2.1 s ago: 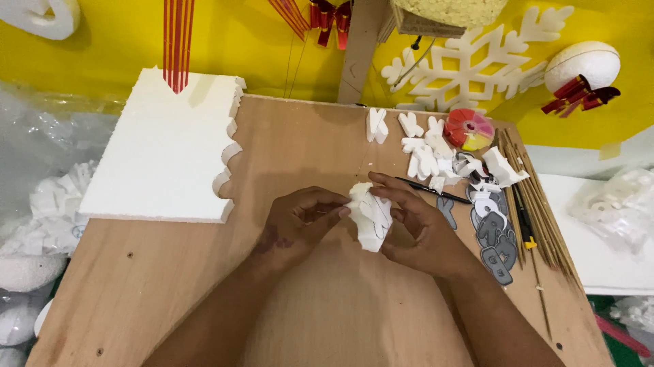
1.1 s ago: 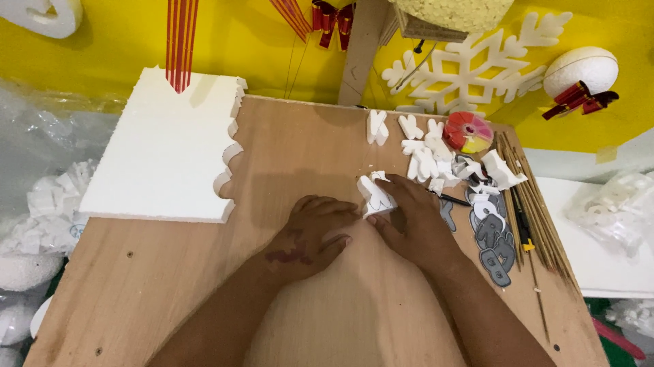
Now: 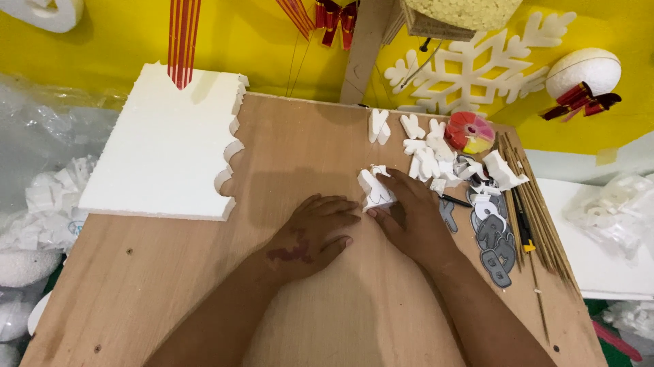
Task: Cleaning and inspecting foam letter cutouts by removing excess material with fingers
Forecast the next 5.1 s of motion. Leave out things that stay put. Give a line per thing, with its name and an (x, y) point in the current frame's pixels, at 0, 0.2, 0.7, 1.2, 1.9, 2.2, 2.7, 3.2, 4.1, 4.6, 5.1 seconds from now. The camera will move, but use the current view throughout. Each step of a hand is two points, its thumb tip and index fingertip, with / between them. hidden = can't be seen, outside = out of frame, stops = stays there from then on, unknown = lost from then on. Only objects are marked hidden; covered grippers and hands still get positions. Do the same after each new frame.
white foam piece with traced letter K: (376, 190) (375, 189) (376, 188) (375, 188) (375, 188) (375, 188) (377, 191) (363, 219) stops
left hand: (350, 238)/(358, 220) (350, 237)/(358, 219) (351, 238)/(359, 220) (351, 237)/(359, 219) (350, 237)/(358, 220) (350, 237)/(360, 220) (349, 239)/(358, 221) (343, 214)/(347, 197) (348, 246)/(347, 207) (346, 243)/(343, 206) (353, 244)/(343, 188)
right hand: (372, 212)/(376, 176) (372, 212)/(377, 175) (371, 212)/(376, 175) (371, 210)/(377, 175) (370, 208)/(378, 173) (371, 208)/(378, 174) (369, 206)/(383, 176) (369, 247)/(367, 205) (371, 250)/(366, 199) (366, 248)/(362, 200) (380, 224)/(376, 189)

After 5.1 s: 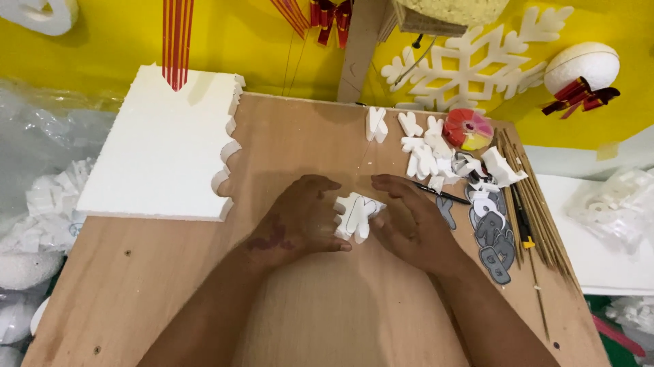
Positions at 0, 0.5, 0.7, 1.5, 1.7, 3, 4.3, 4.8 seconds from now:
white foam piece with traced letter K: (356, 216) (359, 219) (356, 220) (358, 214) (357, 214) (371, 246) (362, 219) (359, 195)
left hand: (350, 241)/(340, 184) (342, 242)/(343, 195) (339, 230)/(344, 199) (336, 220)/(344, 185) (332, 217)/(344, 186) (356, 248)/(365, 234) (338, 224)/(342, 207) (337, 213)/(340, 192)
right hand: (378, 220)/(373, 185) (367, 242)/(367, 183) (366, 246)/(373, 180) (372, 212)/(369, 192) (374, 213)/(373, 192) (382, 210)/(375, 220) (364, 240)/(366, 211) (364, 220)/(366, 196)

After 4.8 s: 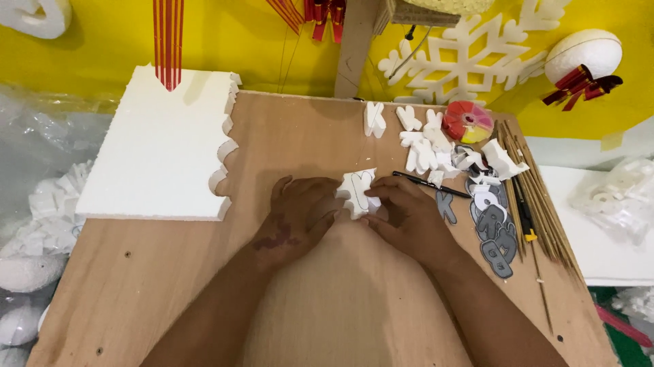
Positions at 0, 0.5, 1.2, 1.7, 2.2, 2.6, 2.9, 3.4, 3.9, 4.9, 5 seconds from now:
white foam piece with traced letter K: (358, 194) (357, 187) (357, 184) stops
left hand: (336, 212)/(338, 191) (337, 213)/(343, 191) (337, 217)/(346, 203) stops
right hand: (363, 218)/(364, 194) (365, 210)/(364, 188) (366, 207)/(362, 187) (369, 201)/(362, 187) (370, 199)/(363, 187) stops

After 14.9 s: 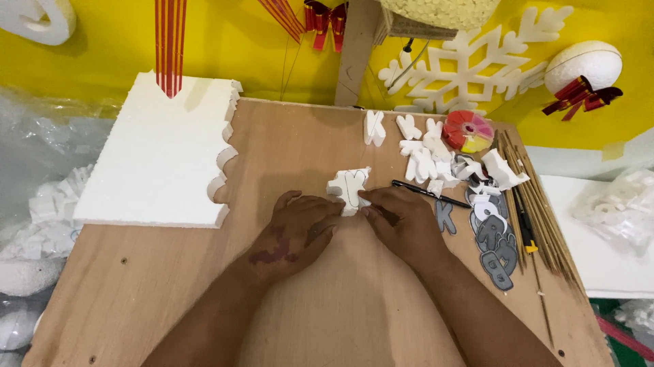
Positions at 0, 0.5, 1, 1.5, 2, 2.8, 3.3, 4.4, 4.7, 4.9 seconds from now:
white foam piece with traced letter K: (348, 190) (348, 190) (348, 192) (348, 192) (347, 197) (339, 221) (341, 249) (347, 256) stops
left hand: (332, 225)/(340, 217) (335, 224)/(341, 216) (331, 226)/(341, 217) (332, 226)/(342, 217) (332, 224)/(341, 217) (330, 211)/(331, 200) (302, 189)/(317, 182) (313, 231)/(336, 216) (322, 243)/(340, 226) (329, 248)/(334, 231)
right hand: (364, 209)/(356, 196) (363, 209)/(357, 197) (363, 208)/(356, 196) (364, 208)/(357, 197) (362, 215)/(355, 204) (363, 229)/(351, 225) (366, 245)/(352, 232) (474, 169)/(481, 148) (452, 172)/(454, 157) (379, 229)/(374, 211)

